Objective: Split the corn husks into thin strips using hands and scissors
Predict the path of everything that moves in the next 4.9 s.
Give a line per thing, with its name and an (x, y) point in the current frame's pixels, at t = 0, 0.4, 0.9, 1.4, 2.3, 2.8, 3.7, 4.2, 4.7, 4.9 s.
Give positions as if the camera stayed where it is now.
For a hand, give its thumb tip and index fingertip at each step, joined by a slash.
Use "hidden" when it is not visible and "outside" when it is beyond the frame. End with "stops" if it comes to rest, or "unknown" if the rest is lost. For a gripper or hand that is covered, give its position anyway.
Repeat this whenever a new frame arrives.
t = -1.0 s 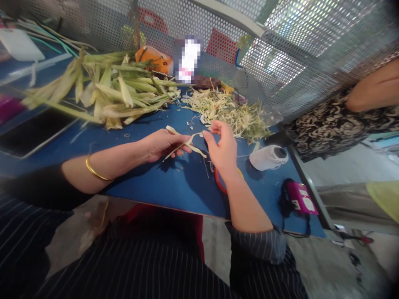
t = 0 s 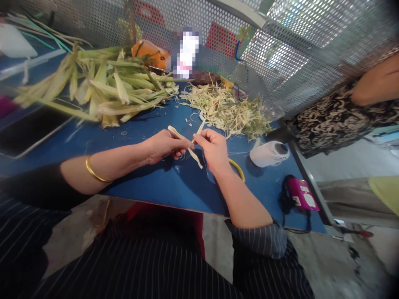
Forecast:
crossed braid of corn husk strips: (190, 145) (189, 152) (190, 152) (187, 128) (186, 129) (186, 134) (189, 145) (189, 148) (189, 136) (185, 135)
left hand: (194, 145)/(191, 149) (197, 156)/(189, 159) (196, 159)/(189, 163) (190, 130)/(191, 130) (188, 131)/(191, 130) (191, 133)/(187, 135) (194, 147)/(192, 150) (194, 157)/(186, 164) (193, 133)/(192, 141) (192, 133)/(188, 137)
right hand: (194, 135)/(197, 142) (190, 138)/(190, 139) (190, 139)/(192, 143) (201, 132)/(199, 140) (193, 134)/(195, 137) (193, 137)/(194, 149) (199, 130)/(199, 140) (186, 141)/(187, 144) (205, 129)/(204, 128) (191, 139)/(192, 145)

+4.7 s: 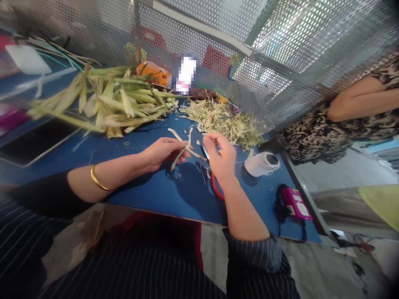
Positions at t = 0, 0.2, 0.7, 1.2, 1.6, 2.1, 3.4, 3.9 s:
crossed braid of corn husk strips: (188, 147) (185, 146) (187, 137) (191, 138) (186, 141) (186, 146) stops
left hand: (192, 144)/(191, 152) (191, 145)/(188, 148) (189, 145)/(191, 139) (176, 135)/(191, 135) (190, 144)/(188, 142) (190, 146)/(190, 144) (187, 146)/(190, 143) (191, 147)/(189, 154)
right hand: (203, 141)/(202, 140) (190, 149)/(191, 155) (185, 150)/(186, 157) (195, 149)/(195, 158) (186, 154)/(188, 162) (196, 142)/(197, 145) (190, 149)/(187, 153) (193, 146)/(190, 146)

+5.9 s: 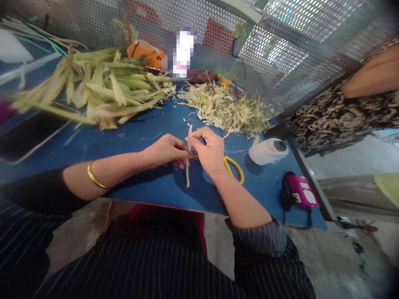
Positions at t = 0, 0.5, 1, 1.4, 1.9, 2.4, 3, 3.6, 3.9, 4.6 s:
crossed braid of corn husk strips: (189, 151) (184, 133) (189, 158) (183, 137) (184, 136) (189, 134) (182, 130) (187, 142) (187, 146) (187, 135)
left hand: (196, 157)/(191, 162) (189, 131)/(187, 137) (190, 157)/(189, 165) (185, 137)/(185, 142) (187, 136)/(189, 136) (190, 136)/(191, 134) (186, 128)/(184, 126) (192, 144)/(191, 146) (193, 151)/(191, 154) (190, 136)/(187, 134)
right hand: (187, 138)/(189, 142) (189, 142)/(193, 149) (189, 137)/(192, 140) (190, 141)/(186, 141) (189, 140)/(186, 142) (192, 137)/(190, 140) (192, 134)/(195, 128) (194, 135)/(191, 138) (192, 136)/(192, 141) (196, 136)/(196, 136)

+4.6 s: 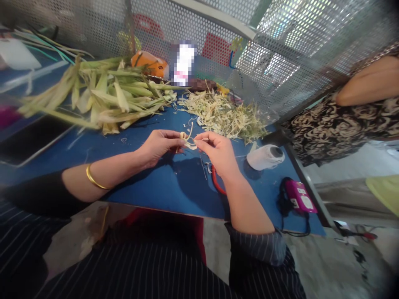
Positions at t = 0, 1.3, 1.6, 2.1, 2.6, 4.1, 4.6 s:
crossed braid of corn husk strips: (188, 141) (189, 148) (189, 149) (188, 149) (187, 146) (189, 155) (191, 160)
left hand: (191, 142)/(188, 139) (189, 151)/(185, 147) (190, 152)/(187, 146) (187, 152)/(185, 148) (189, 147)/(185, 142) (186, 157)/(189, 155) (189, 165)/(189, 169)
right hand: (196, 142)/(196, 142) (191, 148)/(191, 150) (192, 149)/(193, 150) (192, 144)/(190, 143) (191, 145)/(192, 143) (190, 146)/(186, 147) (188, 145)/(187, 147)

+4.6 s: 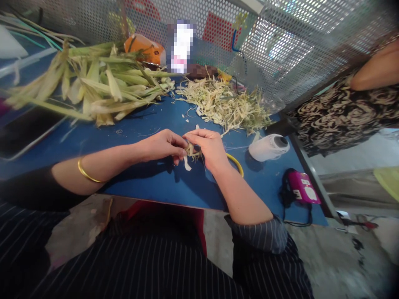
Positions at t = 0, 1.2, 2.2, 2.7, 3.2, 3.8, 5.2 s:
crossed braid of corn husk strips: (189, 151) (188, 143) (180, 127) (180, 126) (181, 129) (187, 140) (184, 128)
left hand: (188, 156)/(187, 160) (193, 147)/(189, 150) (187, 133)/(183, 135) (184, 127)/(181, 129) (186, 130)/(182, 131) (190, 145)/(188, 144) (187, 131)/(186, 129)
right hand: (186, 135)/(185, 137) (192, 127)/(192, 134) (180, 143)/(175, 144) (185, 135)/(185, 128) (183, 138)/(184, 144) (192, 129)/(196, 137) (180, 138)/(181, 146)

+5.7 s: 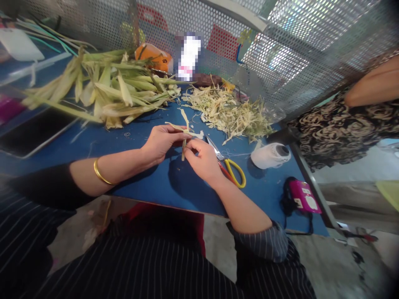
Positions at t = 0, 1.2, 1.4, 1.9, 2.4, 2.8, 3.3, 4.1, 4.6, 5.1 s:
crossed braid of corn husk strips: (186, 133) (190, 139) (191, 141) (191, 145) (189, 138) (190, 139) (192, 145) (193, 151) (193, 145) (192, 139)
left hand: (194, 136)/(190, 134) (191, 132)/(190, 140) (196, 139)/(193, 143) (197, 147)/(193, 148) (193, 134)/(191, 139) (195, 138)/(191, 141) (200, 146)/(193, 150) (198, 157)/(192, 163) (199, 141)/(196, 150) (197, 139)/(196, 141)
right hand: (187, 149)/(187, 158) (198, 135)/(196, 142) (196, 136)/(198, 141) (197, 136)/(201, 144) (191, 142)/(194, 149) (194, 139)/(196, 148) (197, 136)/(200, 144) (191, 141)/(193, 145) (208, 127)/(204, 132) (211, 130)/(210, 129)

